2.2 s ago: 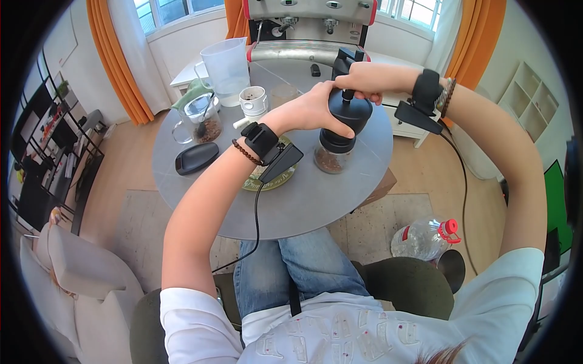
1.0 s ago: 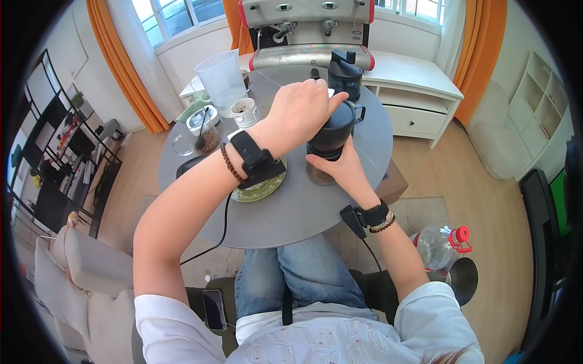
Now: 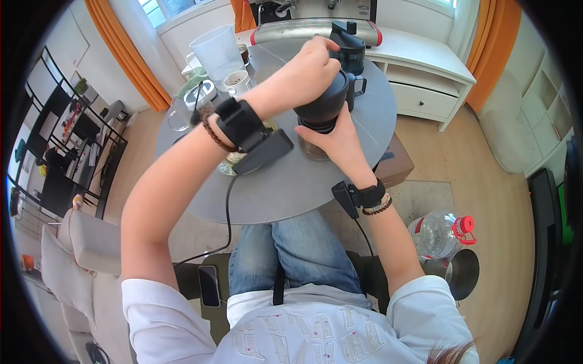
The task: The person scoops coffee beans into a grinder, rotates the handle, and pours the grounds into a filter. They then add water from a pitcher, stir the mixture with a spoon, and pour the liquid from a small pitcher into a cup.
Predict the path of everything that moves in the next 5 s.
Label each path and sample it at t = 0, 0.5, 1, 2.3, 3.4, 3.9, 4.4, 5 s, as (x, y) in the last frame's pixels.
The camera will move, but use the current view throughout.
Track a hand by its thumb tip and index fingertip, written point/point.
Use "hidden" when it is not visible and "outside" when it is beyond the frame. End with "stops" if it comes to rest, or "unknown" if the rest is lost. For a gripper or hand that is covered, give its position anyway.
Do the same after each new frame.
black manual coffee grinder with glass jar: (321, 109) (313, 109) (310, 112) (301, 110) (305, 114) (312, 110) (304, 113) (305, 112)
left hand: (326, 62)/(339, 49) (322, 59)/(290, 60) (318, 79)/(294, 66) (307, 61)/(270, 66) (332, 62)/(328, 57) (317, 66)/(344, 63) (311, 76)/(289, 66) (303, 77)/(305, 70)
right hand: (299, 131)/(324, 104) (295, 133)/(320, 106) (297, 138)/(314, 101) (286, 136)/(309, 107) (289, 138)/(318, 99) (303, 143)/(313, 99) (289, 143)/(317, 101) (292, 144)/(316, 101)

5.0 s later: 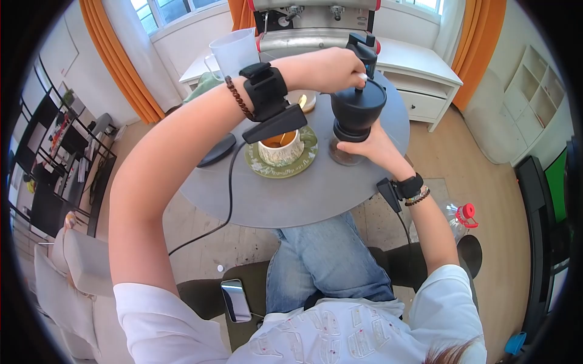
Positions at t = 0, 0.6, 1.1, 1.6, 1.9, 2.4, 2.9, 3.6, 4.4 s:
left hand: (363, 84)/(357, 78) (361, 85)/(355, 78) (378, 77)/(346, 81) (367, 93)/(350, 79) (360, 76)/(340, 71) (364, 65)/(336, 75) (369, 84)/(348, 75) (363, 80)/(350, 79) (372, 74)/(340, 83)
right hand: (340, 146)/(355, 107) (339, 145)/(350, 112) (334, 142)/(355, 105) (345, 153)/(339, 115) (330, 146)/(353, 103) (330, 140)/(355, 108) (339, 148)/(343, 108) (332, 149)/(351, 109) (337, 153)/(346, 111)

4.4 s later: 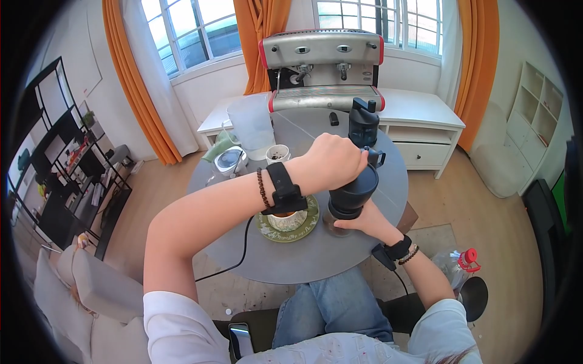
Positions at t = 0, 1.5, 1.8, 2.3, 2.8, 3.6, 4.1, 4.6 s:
left hand: (366, 158)/(339, 166) (359, 174)/(345, 165) (366, 173)/(362, 165) (354, 160)/(362, 149) (353, 165)/(369, 156) (344, 172)/(332, 161) (346, 167)/(335, 154) (362, 161)/(332, 162)

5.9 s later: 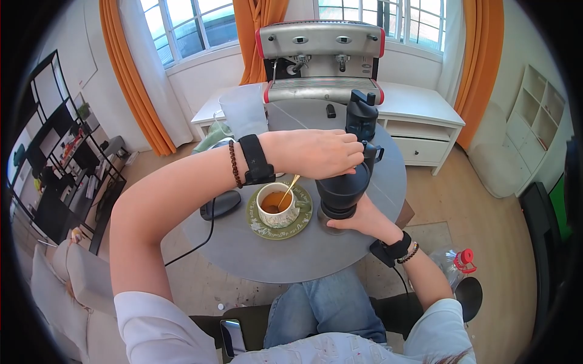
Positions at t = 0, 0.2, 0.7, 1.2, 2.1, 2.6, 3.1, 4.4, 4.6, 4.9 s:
left hand: (353, 173)/(343, 161) (360, 174)/(352, 162) (354, 163)/(375, 150) (356, 161)/(364, 158) (360, 170)/(343, 159) (362, 162)/(334, 163) (356, 176)/(349, 162) (356, 162)/(341, 161) (353, 171)/(343, 164) (354, 169)/(344, 158)
right hand: (329, 223)/(341, 176) (329, 223)/(342, 176) (330, 222)/(343, 174) (331, 226)/(340, 178) (332, 225)/(341, 177) (331, 226)/(343, 177) (334, 230)/(336, 184) (330, 226)/(347, 188) stops

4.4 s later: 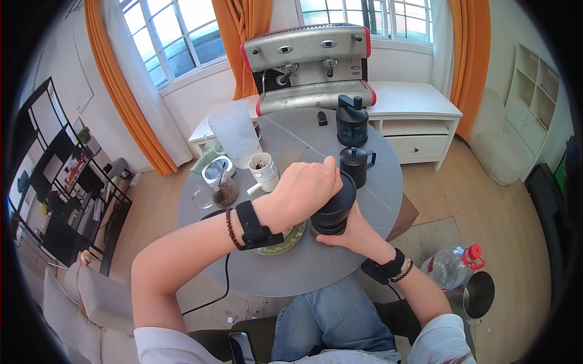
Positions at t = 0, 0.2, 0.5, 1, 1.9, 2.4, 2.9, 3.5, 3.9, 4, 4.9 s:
black manual coffee grinder with glass jar: (332, 209) (327, 209) (325, 205) (326, 210) (326, 212) (325, 214) (325, 215) (325, 212) (326, 213) (326, 210) (315, 198)
left hand: (338, 174)/(323, 175) (336, 184)/(326, 177) (337, 181)/(326, 171) (344, 184)/(309, 178) (332, 181)/(301, 183) (318, 192)/(314, 176) (309, 185)/(320, 172) (313, 204)/(314, 163) (340, 223)/(308, 165) (339, 220)/(312, 159) (338, 211)/(294, 162)
right hand: (321, 238)/(336, 199) (321, 241)/(332, 197) (317, 239)/(333, 196) (319, 240)/(333, 193) (322, 242)/(330, 191) (321, 243)/(330, 192) (320, 243)/(329, 191) (319, 243)/(330, 192) (367, 185)/(347, 162) (360, 177)/(330, 165) (330, 178)/(316, 161)

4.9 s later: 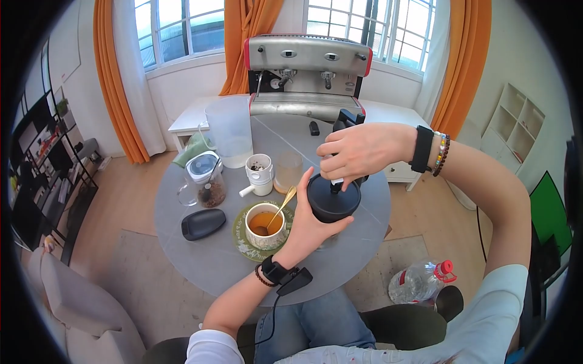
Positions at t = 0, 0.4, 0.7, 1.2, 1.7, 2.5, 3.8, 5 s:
black manual coffee grinder with glass jar: (331, 207) (332, 213) (331, 208) (341, 210) (342, 215) (340, 204) stops
left hand: (352, 220)/(311, 168) (344, 232)/(325, 173) (347, 223)/(320, 172) (360, 225)/(325, 175) (355, 230)/(332, 173) (357, 219)/(328, 168) (363, 212)/(325, 171) (358, 221)/(329, 170)
right hand: (348, 189)/(336, 171) (349, 199)/(344, 173) (338, 192)/(352, 171) (354, 174)/(355, 172) (359, 194)/(358, 177) (336, 165)/(364, 170) (341, 174)/(372, 179) (340, 167)/(363, 183)

